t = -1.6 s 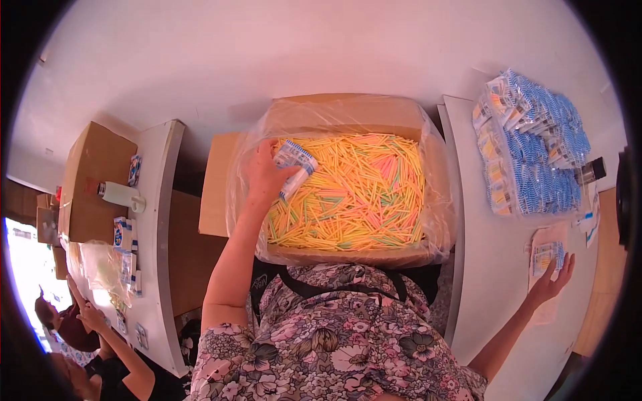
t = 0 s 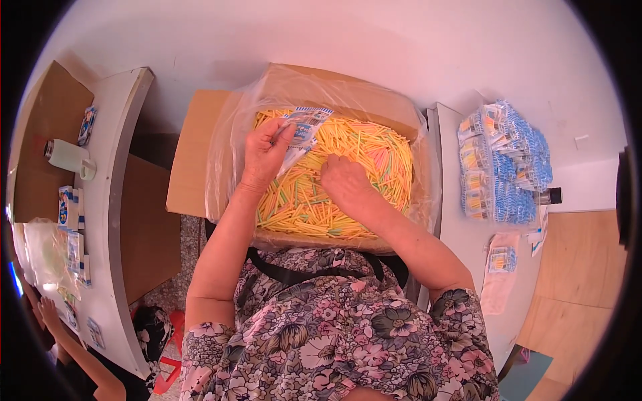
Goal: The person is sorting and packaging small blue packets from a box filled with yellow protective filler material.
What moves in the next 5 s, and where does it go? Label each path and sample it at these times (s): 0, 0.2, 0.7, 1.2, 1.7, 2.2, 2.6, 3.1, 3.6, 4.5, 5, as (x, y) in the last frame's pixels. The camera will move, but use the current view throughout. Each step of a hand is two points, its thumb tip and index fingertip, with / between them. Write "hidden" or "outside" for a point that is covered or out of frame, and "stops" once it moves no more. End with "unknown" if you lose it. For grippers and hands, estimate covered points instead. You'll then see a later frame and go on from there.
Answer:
small blue and white packet: (303, 130) (308, 131) (302, 134) (325, 153) (373, 204) (363, 207) (363, 185) (375, 215) (369, 192) (363, 171) (375, 185)
bunch of yellow and pastel sticks: hidden hidden (371, 154) (375, 146) (374, 166) (374, 173) (374, 205) (379, 184) (408, 168) (380, 223) (400, 173)
left hand: (293, 128)/(296, 124) (296, 130)/(296, 131) (293, 134)/(295, 130) (311, 154)/(314, 152) (371, 204)/(374, 200) (367, 203)/(372, 197) (355, 184)/(361, 179) (367, 211)/(373, 209) (362, 187)/(367, 184) (353, 174)/(357, 172) (364, 187)/(371, 182)
right hand: (332, 178)/(332, 172) (337, 178)/(337, 170) (366, 138)/(361, 144) (372, 136)/(359, 141) (368, 169)/(363, 156) (357, 174)/(367, 171) (373, 204)/(376, 205) (376, 173)/(378, 179) (393, 165)/(396, 169) (373, 214)/(380, 215) (394, 152)/(395, 163)

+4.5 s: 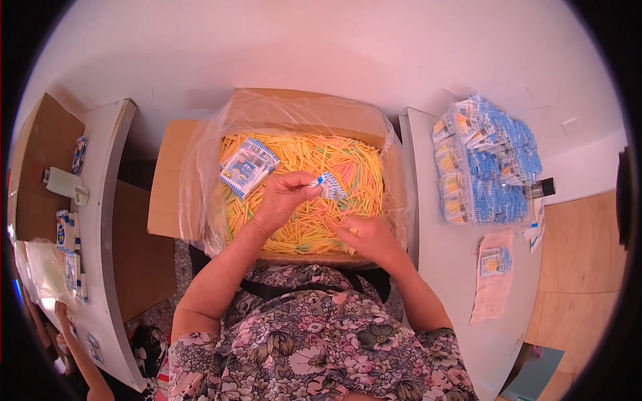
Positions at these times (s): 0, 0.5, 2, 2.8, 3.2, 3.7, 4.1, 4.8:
small blue and white packet: (329, 186) (341, 199) (493, 255) stops
small blue and white packet: hidden hidden (252, 163) (250, 161) (300, 177) (293, 161) (302, 166) (354, 232)
bunch of yellow and pastel sticks: (350, 237) (360, 185) hidden hidden hidden hidden hidden hidden
bunch of yellow and pastel sticks: hidden hidden hidden hidden hidden hidden (331, 219) (359, 196)
left hand: (317, 190)/(321, 188) (328, 202)/(334, 196) (243, 169)/(229, 151) (226, 155)/(225, 152) (291, 173)/(293, 174) (286, 159)/(292, 158) (291, 166)/(297, 163) (348, 228)/(355, 220)
right hand: (342, 228)/(351, 229) (351, 165)/(355, 175) (500, 252)/(512, 251) (465, 235)/(469, 229) (316, 177)/(321, 166) (335, 228)/(343, 220) (332, 229)/(334, 223) (351, 203)/(362, 211)

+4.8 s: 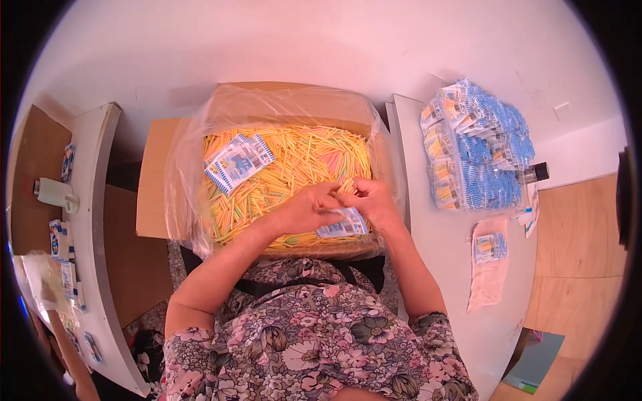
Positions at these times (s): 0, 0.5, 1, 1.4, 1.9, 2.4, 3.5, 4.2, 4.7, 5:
small blue and white packet: (343, 224) (345, 222) (334, 221) (337, 212) (326, 186) (331, 194) (486, 247) (486, 238) (488, 246) (488, 246)
small blue and white packet: hidden hidden hidden hidden hidden hidden hidden (252, 150) (251, 158) (302, 173)
bunch of yellow and pastel sticks: (347, 186) (347, 191) (340, 186) (366, 185) (373, 204) (356, 179) hidden hidden hidden hidden
left hand: (337, 220)/(344, 211) (339, 215)/(339, 212) (334, 211)/(343, 208) (329, 207)/(334, 203) (318, 186)/(322, 185) (328, 197)/(334, 191) (244, 154)/(235, 138) (242, 152)/(233, 139) (246, 159)/(238, 150) (302, 176)/(299, 169)
right hand: (339, 194)/(351, 201) (353, 190)/(356, 188) (327, 186)/(337, 187) (353, 184)/(357, 188) (363, 187)/(366, 195) (350, 159)/(357, 169) (496, 253)/(498, 249) (487, 234)/(493, 228) (415, 221)/(417, 212) (315, 168)/(320, 162)

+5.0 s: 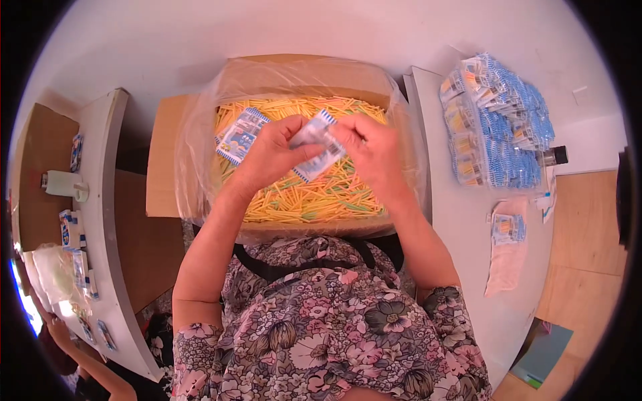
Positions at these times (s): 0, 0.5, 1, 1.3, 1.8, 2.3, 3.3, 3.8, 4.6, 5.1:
small blue and white packet: (319, 145) (312, 132) (305, 126) (298, 121) (293, 119) (326, 163) (335, 181) (342, 189) (351, 185) (348, 183)
bunch of yellow and pastel sticks: hidden hidden (357, 172) (356, 129) (344, 120) (346, 103) (342, 143) (337, 144) (345, 150) (354, 150)
left hand: (319, 148)/(316, 141) (306, 136)/(310, 134) (299, 132)/(303, 125) (290, 125)/(294, 119) (285, 124)/(289, 114) (320, 162)/(326, 154) (331, 182)/(337, 176) (339, 185)/(343, 178) stops
right hand: (333, 139)/(337, 134) (363, 211)/(362, 201) (362, 183)/(366, 179) (350, 136)/(354, 143) (335, 99)/(336, 106) (340, 94)/(339, 114) (338, 133)/(323, 134) (335, 136)/(329, 122) (337, 135)/(344, 140) (346, 133)/(351, 141)

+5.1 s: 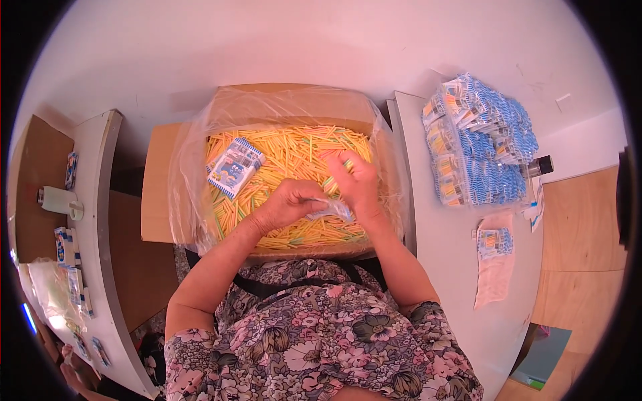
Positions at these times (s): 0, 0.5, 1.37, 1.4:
small blue and white packet: (332, 209) (323, 185) stops
bunch of yellow and pastel sticks: (337, 176) (363, 187) (354, 176) (352, 176)
left hand: (323, 209)/(325, 206) (311, 186)/(314, 186) stops
right hand: (330, 161)/(334, 168) (356, 162)/(358, 171) (347, 152)/(350, 161) (343, 153)/(346, 161)

